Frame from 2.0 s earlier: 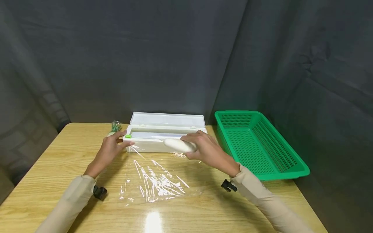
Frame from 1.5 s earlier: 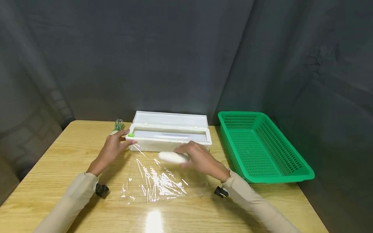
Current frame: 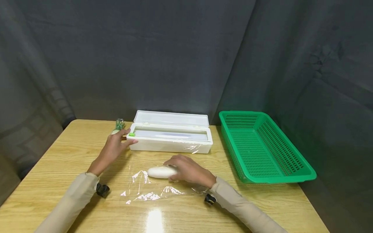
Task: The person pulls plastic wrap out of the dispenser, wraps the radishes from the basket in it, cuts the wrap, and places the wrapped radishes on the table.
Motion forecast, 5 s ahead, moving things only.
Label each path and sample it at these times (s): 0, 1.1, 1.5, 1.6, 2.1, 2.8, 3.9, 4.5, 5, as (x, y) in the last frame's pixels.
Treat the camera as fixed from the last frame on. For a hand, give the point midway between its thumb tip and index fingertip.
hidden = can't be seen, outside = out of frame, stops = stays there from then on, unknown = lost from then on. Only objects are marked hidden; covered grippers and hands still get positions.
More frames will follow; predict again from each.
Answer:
white radish with green top: (164, 172) (170, 171) (170, 171) (170, 171) (170, 171) (170, 171) (170, 171) (173, 171) (173, 167)
sheet of clear plastic wrap: (161, 183) (166, 182) (166, 182) (166, 182) (167, 181) (167, 174) (169, 164) (170, 165) (172, 162)
left hand: (133, 135) (137, 200) (132, 203) (131, 202) (134, 205) (133, 186) (137, 157) (162, 173) (163, 168)
right hand: (168, 174) (195, 195) (201, 195) (203, 193) (203, 189) (201, 181) (201, 166) (200, 164) (186, 170)

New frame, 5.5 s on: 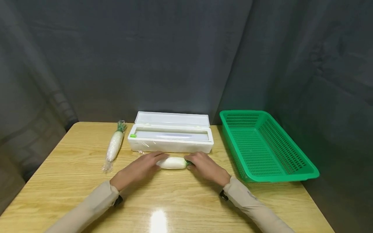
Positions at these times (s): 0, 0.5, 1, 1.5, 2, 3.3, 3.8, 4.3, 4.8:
white radish with green top: (174, 163) (171, 163) (172, 158) (173, 158) (173, 158) (165, 158) stops
sheet of clear plastic wrap: (173, 160) (171, 160) (173, 156) (173, 156) (173, 156) (168, 154) (159, 156) stops
left hand: (164, 163) (154, 161) (160, 161) (159, 159) (161, 160) (138, 136) stops
right hand: (189, 168) (188, 166) (192, 162) (190, 162) (187, 161) (175, 150) (147, 141) (130, 134) (133, 137)

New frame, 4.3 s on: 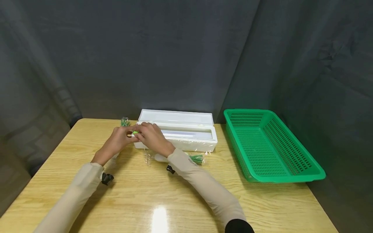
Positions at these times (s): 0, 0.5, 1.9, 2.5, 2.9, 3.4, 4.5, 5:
white radish with green top: (163, 159) (163, 159) (163, 159) (163, 159) (163, 159) (163, 159) (163, 159) (173, 161)
sheet of clear plastic wrap: (160, 156) (160, 156) (160, 156) (160, 156) (160, 156) (160, 156) (160, 156) (171, 156)
small green slide cutter: (135, 133) hidden hidden hidden hidden hidden hidden (214, 139)
right hand: (134, 132) (136, 135) (179, 140) (195, 140) (193, 139) (204, 140) (212, 141) (181, 159)

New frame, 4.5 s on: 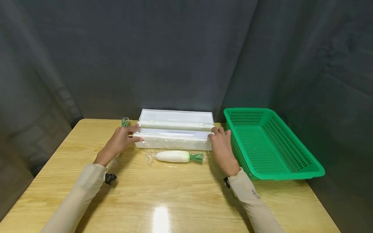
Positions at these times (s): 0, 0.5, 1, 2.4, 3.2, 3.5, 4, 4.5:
white radish with green top: (175, 156) (175, 157) (174, 158) (179, 161) (179, 168) (180, 167) stops
sheet of clear plastic wrap: (174, 152) (174, 155) (173, 156) (179, 157) (180, 165) (181, 164) stops
left hand: (142, 134) (142, 133) (142, 134) (170, 162) (170, 170) (170, 170) (173, 170) (172, 166)
right hand: (213, 140) (182, 158) (181, 159) (181, 163) (186, 170) (186, 171) (186, 173) (187, 167)

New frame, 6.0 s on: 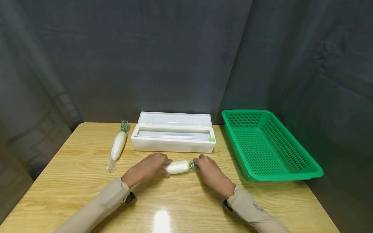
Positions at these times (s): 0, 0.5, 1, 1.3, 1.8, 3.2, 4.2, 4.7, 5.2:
white radish with green top: (178, 167) (176, 166) (173, 166) (173, 163) (173, 167) (178, 162) (158, 164) (132, 142) (110, 134)
sheet of clear plastic wrap: (178, 167) (176, 166) (172, 166) (172, 163) (172, 167) (178, 162) (158, 164) (132, 142) (110, 134)
left hand: (168, 175) (168, 169) (153, 170) (156, 163) (151, 167) (171, 163) (154, 169) (129, 149) (110, 141)
right hand: (199, 168) (199, 169) (189, 169) (188, 169) (189, 171) (193, 162) (190, 159) (194, 152) (201, 146)

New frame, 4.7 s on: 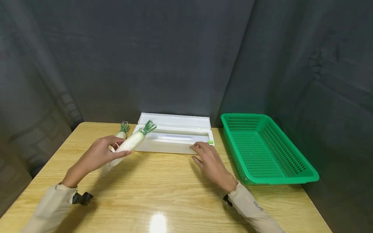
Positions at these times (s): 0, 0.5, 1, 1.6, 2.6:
white radish with green top: (132, 142) (110, 134) (100, 136) (99, 139) hidden
sheet of clear plastic wrap: (132, 142) (110, 134) (100, 136) (99, 139) hidden
left hand: (129, 149) (110, 141) (98, 146) (94, 148) unknown
right hand: (193, 154) (200, 148) (203, 146) (206, 145) unknown

